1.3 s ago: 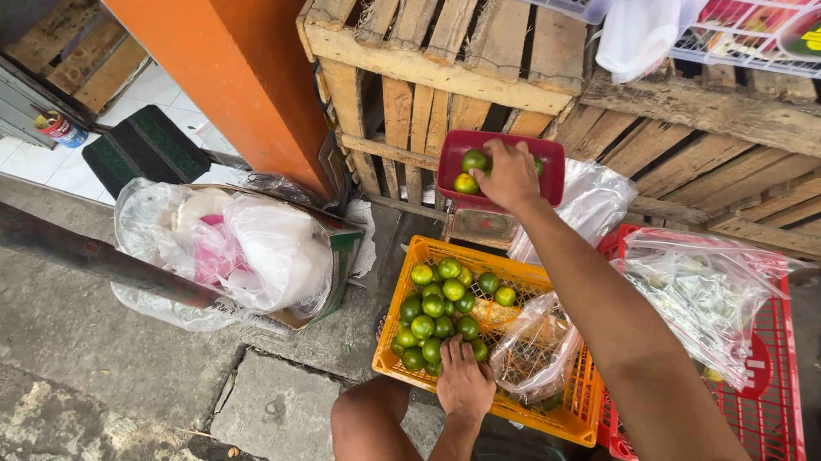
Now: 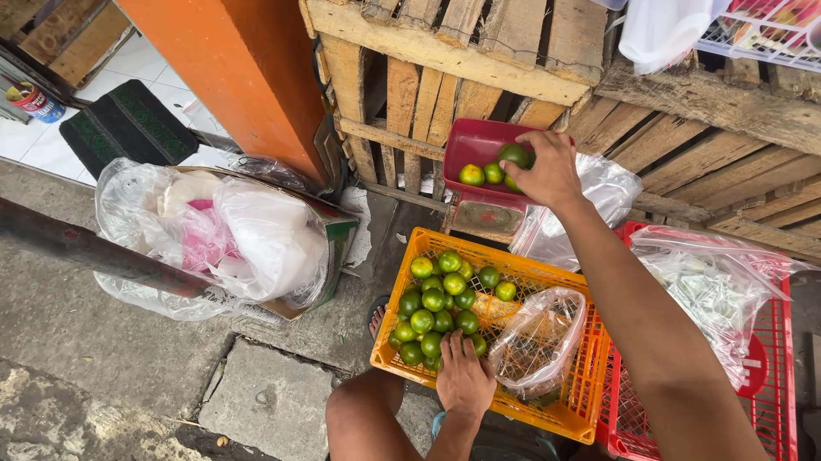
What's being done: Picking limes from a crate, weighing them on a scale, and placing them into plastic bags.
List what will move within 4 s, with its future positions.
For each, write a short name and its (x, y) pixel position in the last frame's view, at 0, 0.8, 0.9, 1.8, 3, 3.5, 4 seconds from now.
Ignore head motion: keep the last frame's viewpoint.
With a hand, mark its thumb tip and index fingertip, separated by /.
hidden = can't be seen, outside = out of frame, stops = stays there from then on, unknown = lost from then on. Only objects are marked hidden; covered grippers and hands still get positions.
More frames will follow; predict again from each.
large dark green lime: (514, 158) (475, 148) (475, 152) (480, 143) (525, 156) (523, 155) (531, 152)
right hand: (503, 166)/(517, 142) (475, 148)/(485, 127) (480, 143)/(487, 126) (472, 157)/(481, 130) (516, 173)/(525, 139) (511, 172)/(523, 137) (510, 282)/(500, 272)

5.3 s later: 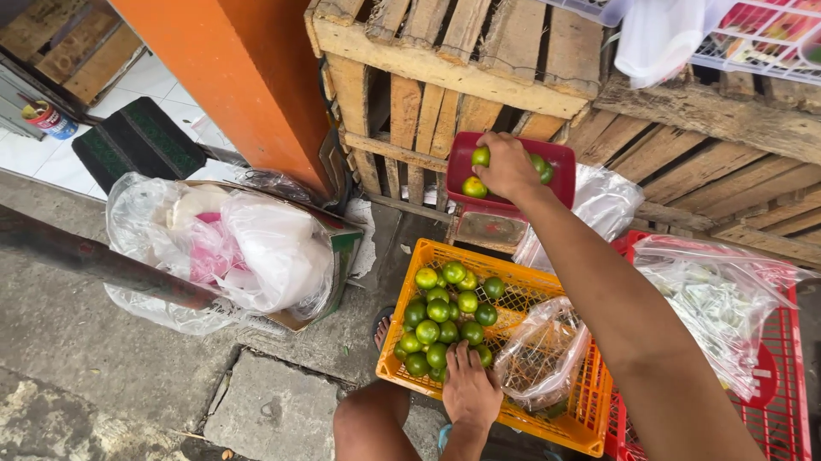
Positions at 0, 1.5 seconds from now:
right hand: (474, 171)/(478, 147) (507, 366)/(480, 328)

